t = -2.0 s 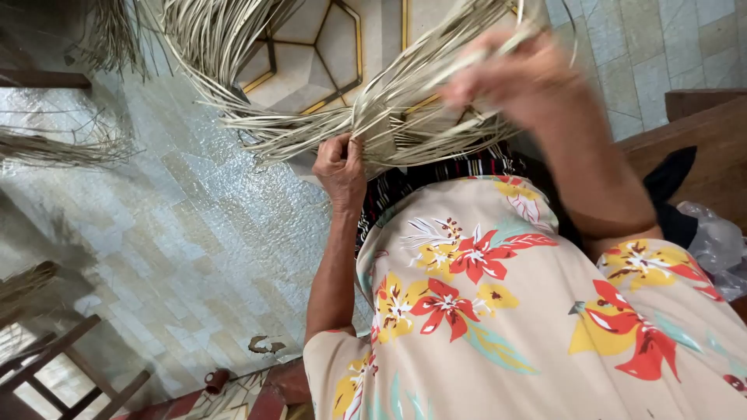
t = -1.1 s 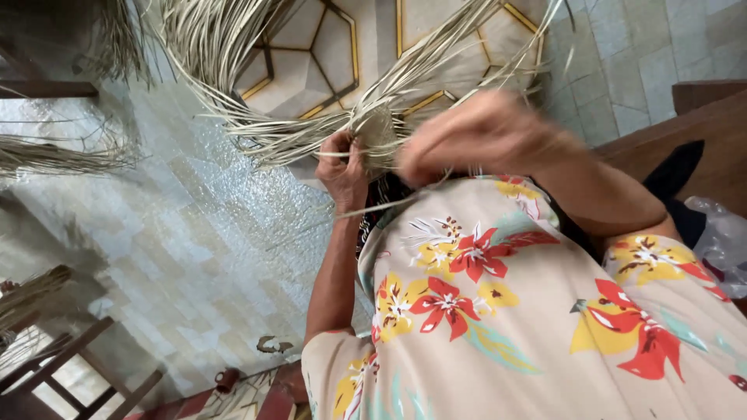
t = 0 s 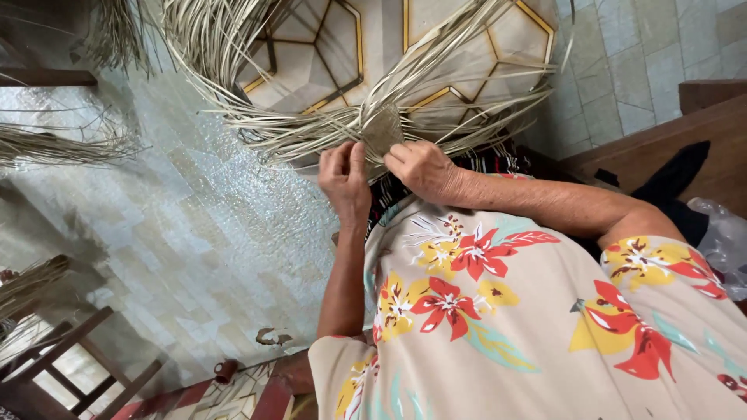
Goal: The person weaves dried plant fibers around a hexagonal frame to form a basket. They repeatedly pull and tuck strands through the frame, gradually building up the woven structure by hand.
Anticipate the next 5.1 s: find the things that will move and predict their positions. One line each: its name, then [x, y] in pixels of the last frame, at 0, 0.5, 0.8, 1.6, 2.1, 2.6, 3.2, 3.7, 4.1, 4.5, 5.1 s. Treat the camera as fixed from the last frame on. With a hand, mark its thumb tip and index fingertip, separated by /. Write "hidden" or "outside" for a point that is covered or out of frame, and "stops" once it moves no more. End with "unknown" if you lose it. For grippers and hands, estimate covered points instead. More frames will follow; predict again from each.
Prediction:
woven straw piece with long loose fibers: [379, 131] [375, 130] [372, 130] [371, 133] [372, 132] [371, 132] [363, 138] stops
left hand: [357, 143]/[354, 144] [364, 137]/[359, 143] [355, 135]/[355, 137] [318, 148]/[309, 141] [312, 147]/[284, 149] [352, 148]/[348, 145] [347, 144]/[347, 144] [349, 147]/[355, 146] [353, 148]/[353, 144] stops
right hand: [392, 162]/[394, 166] [368, 141]/[358, 134] [363, 137]/[356, 133] [360, 141]/[356, 138] [368, 168]/[375, 151] [378, 160]/[379, 162] [340, 146]/[343, 138] [348, 161]/[352, 156] [365, 152]/[368, 154] [370, 152]/[370, 151] [363, 157]/[368, 157]

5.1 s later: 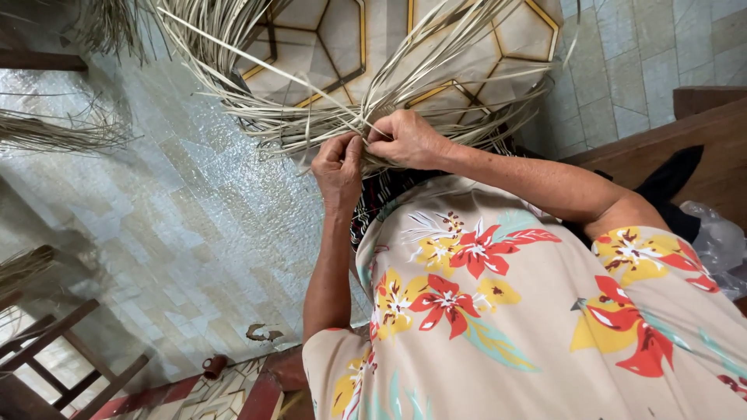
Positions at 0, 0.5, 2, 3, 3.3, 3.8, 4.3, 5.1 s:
woven straw piece with long loose fibers: [369, 131] [371, 133] [374, 130] [385, 125] [386, 131] [385, 126] [385, 122] [374, 124]
left hand: [357, 135]/[358, 131] [366, 138]/[365, 140] [361, 139]/[360, 148] [374, 133]/[367, 135] [354, 121]/[352, 123] [325, 132]/[328, 137] [373, 131]/[365, 136] [366, 131]/[362, 134]
right hand: [365, 149]/[370, 149] [355, 131]/[341, 127] [362, 130]/[358, 130] [374, 194]/[373, 172] [403, 166]/[408, 160] [384, 159]/[383, 143] [398, 144]/[391, 135] [372, 131]/[360, 131]

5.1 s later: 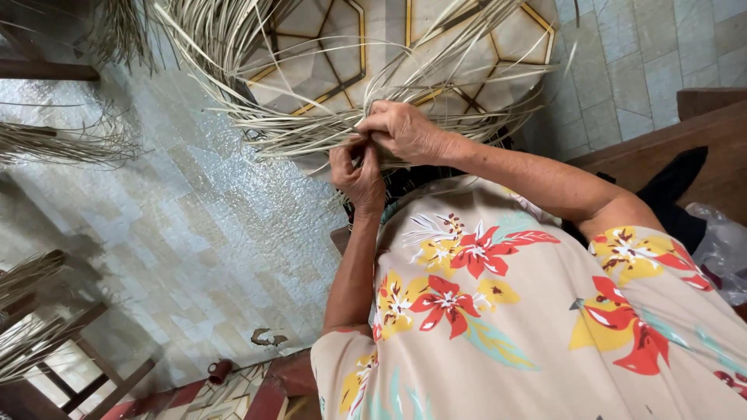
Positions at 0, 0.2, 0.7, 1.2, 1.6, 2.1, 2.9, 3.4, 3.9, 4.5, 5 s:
left hand: [366, 135]/[362, 138] [364, 130]/[364, 137] [345, 137]/[339, 137] [363, 140]/[346, 136] [356, 148]/[353, 146] [350, 145]/[350, 149] [357, 145]/[360, 149] [358, 147]/[360, 147] [361, 145]/[362, 148] [360, 141]/[364, 144] [369, 144]/[366, 149]
right hand: [372, 136]/[361, 135] [372, 141]/[368, 135] [367, 149]/[361, 141] [370, 157]/[369, 125] [372, 157]/[368, 132] [343, 144]/[345, 138] [352, 154]/[358, 153] [369, 147]/[367, 149] [363, 141]/[358, 136] [380, 132]/[386, 138] [368, 140]/[359, 144]

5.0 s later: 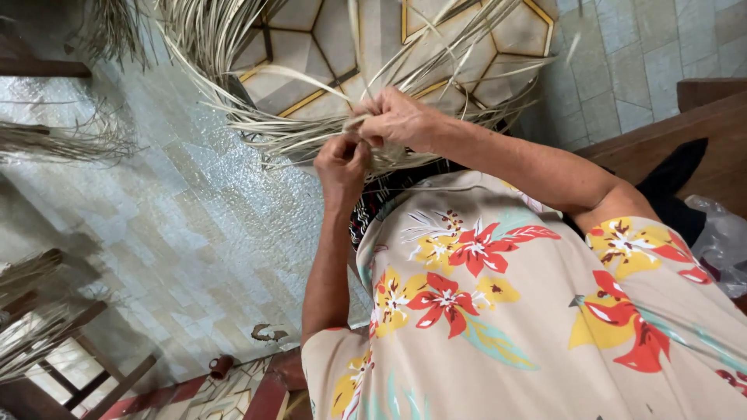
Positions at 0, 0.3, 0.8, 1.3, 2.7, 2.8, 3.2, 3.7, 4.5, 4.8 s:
woven straw piece with long loose fibers: [376, 138] [370, 135] [377, 137] [375, 135] [364, 132] [362, 131] [365, 134] [366, 138] [360, 142] [360, 141]
left hand: [364, 142]/[361, 147] [357, 138]/[356, 146] [359, 135]/[359, 143] [317, 115]/[323, 118] [348, 129]/[347, 134] [349, 126]/[346, 130] [360, 162]/[363, 174] [352, 138]/[341, 139] [345, 147]/[347, 146] [341, 145]/[343, 141]
right hand: [364, 138]/[354, 143] [362, 134]/[366, 133] [370, 132]/[387, 90] [398, 166]/[395, 162] [359, 142]/[357, 135] [355, 145]/[352, 140] [352, 131]/[329, 120] [374, 159]/[373, 143] [339, 146]/[342, 142] [336, 140]/[336, 137]

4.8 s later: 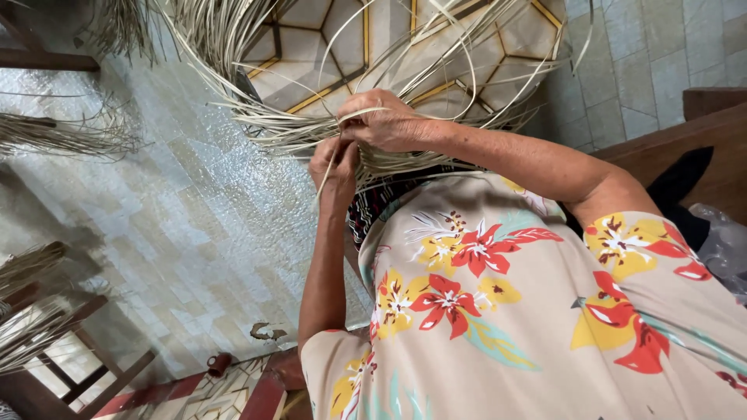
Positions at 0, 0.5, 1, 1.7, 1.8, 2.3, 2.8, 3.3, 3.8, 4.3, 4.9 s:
woven straw piece with long loose fibers: [369, 138] [373, 141] [381, 143] [380, 144] [383, 146] [379, 146] [386, 144] [382, 140] [394, 135] [389, 138] [383, 134]
left hand: [349, 141]/[351, 137] [364, 143]/[366, 143] [371, 150]/[369, 145] [368, 145]/[370, 148] [368, 142]/[369, 146] [371, 140]/[373, 143] [371, 142]/[371, 143] [369, 134]/[371, 139] [376, 133]/[370, 141] [303, 102]/[304, 105] [369, 136]/[364, 140]
right hand: [344, 135]/[344, 133] [361, 156]/[366, 156] [386, 160]/[389, 162] [363, 139]/[346, 132] [366, 140]/[355, 132] [385, 147]/[382, 148] [385, 140]/[368, 136] [388, 138]/[398, 141] [429, 228]/[470, 201] [408, 167]/[408, 164] [380, 160]/[395, 152]

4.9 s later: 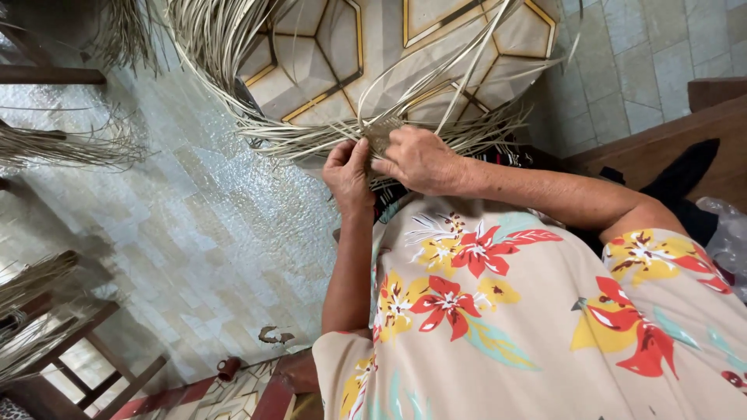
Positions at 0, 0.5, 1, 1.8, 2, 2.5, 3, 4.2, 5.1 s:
left hand: [365, 140]/[360, 144] [362, 137]/[357, 137] [349, 139]/[352, 139] [286, 176]/[263, 178] [353, 143]/[340, 142] [360, 152]/[359, 150] [357, 149]/[357, 146] [359, 149]/[363, 147] [365, 149]/[365, 148]
right hand: [376, 163]/[391, 155] [367, 139]/[357, 136] [365, 141]/[358, 139] [366, 141]/[357, 127] [373, 135]/[368, 126] [379, 156]/[379, 151] [347, 144]/[346, 143] [374, 157]/[388, 160] [361, 142]/[364, 141]

